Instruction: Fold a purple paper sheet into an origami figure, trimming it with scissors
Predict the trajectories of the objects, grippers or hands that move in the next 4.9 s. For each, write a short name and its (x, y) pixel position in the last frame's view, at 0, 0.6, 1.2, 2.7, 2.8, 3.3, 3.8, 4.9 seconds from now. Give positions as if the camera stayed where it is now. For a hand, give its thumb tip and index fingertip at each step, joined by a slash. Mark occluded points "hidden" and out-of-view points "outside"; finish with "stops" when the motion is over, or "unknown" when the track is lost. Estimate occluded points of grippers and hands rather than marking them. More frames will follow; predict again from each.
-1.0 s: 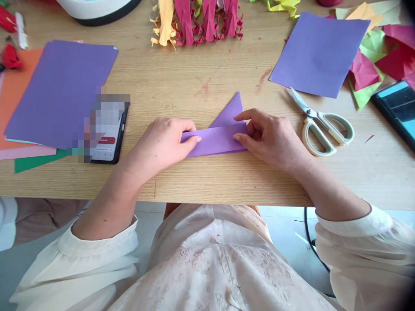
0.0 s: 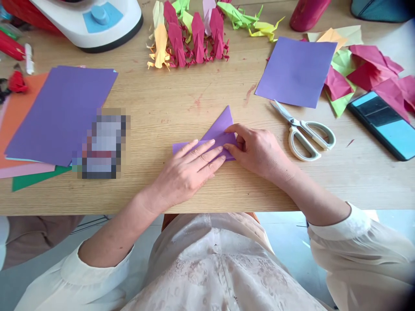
folded purple paper sheet: (216, 138) (218, 140) (219, 138) (219, 137) (219, 138) (219, 138) (218, 148) (201, 180)
left hand: (209, 171)/(227, 160) (210, 177)/(226, 160) (209, 178)/(228, 160) (211, 179)/(227, 160) (211, 178)/(227, 159) (210, 178)/(227, 160) (221, 194)/(227, 170) (182, 163)/(197, 163)
right hand: (228, 146)/(226, 135) (261, 156)/(239, 150) (254, 158)/(232, 153) (252, 164)/(233, 157) (252, 164)/(232, 157) (252, 165)/(233, 158) (250, 180)/(234, 170) (219, 154)/(214, 158)

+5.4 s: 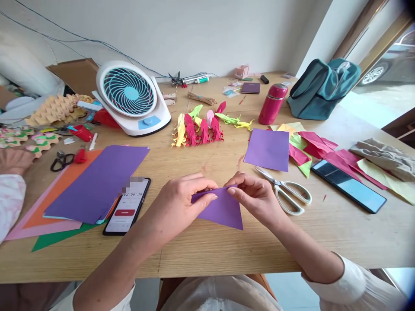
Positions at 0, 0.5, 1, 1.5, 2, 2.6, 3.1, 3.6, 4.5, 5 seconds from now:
folded purple paper sheet: (222, 206) (225, 191) (226, 186) (224, 185) (222, 185) (223, 185) (221, 190) (219, 229) (223, 224) (226, 226)
left hand: (214, 195)/(221, 195) (204, 185)/(208, 177) (204, 179)/(204, 171) (201, 174)/(203, 168) (196, 171)/(200, 168) (195, 170)/(198, 167) (194, 166)/(198, 167) (219, 192)/(216, 198) (224, 219)/(226, 207) (230, 229)/(230, 207)
right hand: (228, 189)/(225, 193) (243, 178)/(240, 182) (248, 175)/(247, 178) (247, 175)/(247, 178) (247, 175)/(247, 177) (246, 176)/(246, 178) (243, 178)/(243, 182) (244, 235)/(235, 225) (238, 242)/(232, 229) (253, 261)/(241, 244)

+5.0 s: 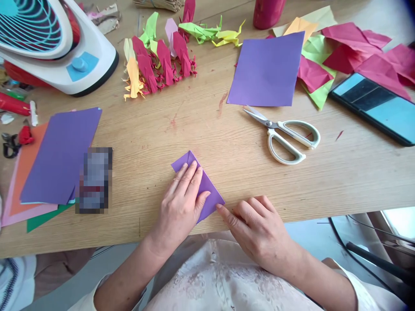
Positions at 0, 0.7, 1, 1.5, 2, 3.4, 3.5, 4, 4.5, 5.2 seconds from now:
folded purple paper sheet: (202, 190) (202, 188) (201, 188) (201, 188) (200, 188) (200, 192) (200, 193) (198, 193) (202, 197) (199, 206)
left hand: (207, 192)/(205, 169) (218, 210)/(208, 169) (219, 232)/(218, 181) (219, 233)/(217, 180) (218, 236)/(220, 184) (216, 223)/(214, 175) (216, 220)/(209, 170) (211, 201)/(200, 160) (207, 178)/(204, 153) (188, 187)/(183, 186)
right hand: (232, 221)/(219, 206) (232, 218)/(223, 202) (232, 217)/(223, 203) (230, 216)/(223, 202) (231, 215)/(223, 204) (232, 216)/(222, 204) (232, 215)/(222, 204) (231, 215)/(221, 203) (232, 212)/(223, 201) (215, 196)/(213, 184)

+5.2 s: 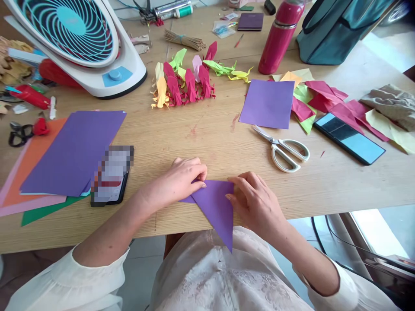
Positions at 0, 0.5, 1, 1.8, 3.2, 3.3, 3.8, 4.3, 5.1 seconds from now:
folded purple paper sheet: (215, 202) (218, 200) (201, 152) (202, 148) (212, 146) (212, 146) (205, 151) (184, 137) (208, 181)
left hand: (205, 185)/(201, 184) (201, 184)/(204, 185) (183, 148)/(185, 161) (181, 146)/(184, 156) (172, 144)/(181, 150) (170, 144)/(178, 150) (158, 135)/(159, 152) (149, 133)/(144, 137) (215, 196)/(218, 195)
right hand: (230, 193)/(228, 183) (221, 186)/(221, 180) (196, 157)/(200, 156) (212, 142)/(217, 145) (234, 126)/(238, 135) (233, 125)/(239, 135) (225, 127)/(234, 140) (223, 131)/(218, 133) (231, 219)/(219, 209)

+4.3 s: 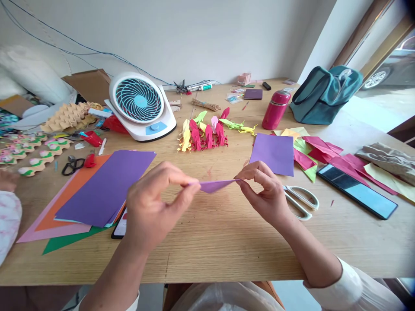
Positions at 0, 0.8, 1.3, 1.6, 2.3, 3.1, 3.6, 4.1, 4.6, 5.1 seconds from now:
folded purple paper sheet: (213, 186) (223, 222) (224, 221) (225, 225) (227, 228) (227, 228) (227, 229) (227, 229) (226, 224) (223, 225)
left hand: (193, 184)/(191, 188) (231, 239)/(233, 238) (238, 239)/(243, 217) (236, 219)/(237, 198) (240, 206)/(230, 201) (237, 202)/(228, 201) (237, 203)/(228, 201) (237, 201)/(228, 202) (230, 192)/(231, 196) (216, 217)/(208, 198)
right hand: (240, 180)/(236, 182) (248, 270)/(236, 255) (247, 273)/(236, 254) (246, 274)/(237, 253) (249, 262)/(241, 253) (245, 227)/(238, 219) (256, 255)/(245, 244) (263, 273)/(254, 272) (240, 213)/(236, 208) (231, 231)/(234, 209)

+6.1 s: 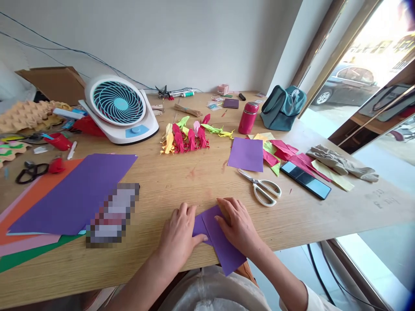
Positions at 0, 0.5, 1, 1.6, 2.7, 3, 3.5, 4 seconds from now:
folded purple paper sheet: (217, 234) (214, 230) (212, 202) (195, 173) (184, 169) stops
left hand: (201, 236)/(197, 215) (199, 235)/(196, 223) (200, 198)/(199, 193) (199, 178)/(199, 181) (183, 168)/(184, 174) (155, 159)/(159, 163) (153, 159)/(164, 158) (146, 158)/(164, 157)
right hand: (218, 215)/(216, 202) (220, 215)/(216, 204) (220, 200)/(222, 204) (202, 174)/(207, 181) (197, 186)/(202, 193) (198, 187)/(204, 196) stops

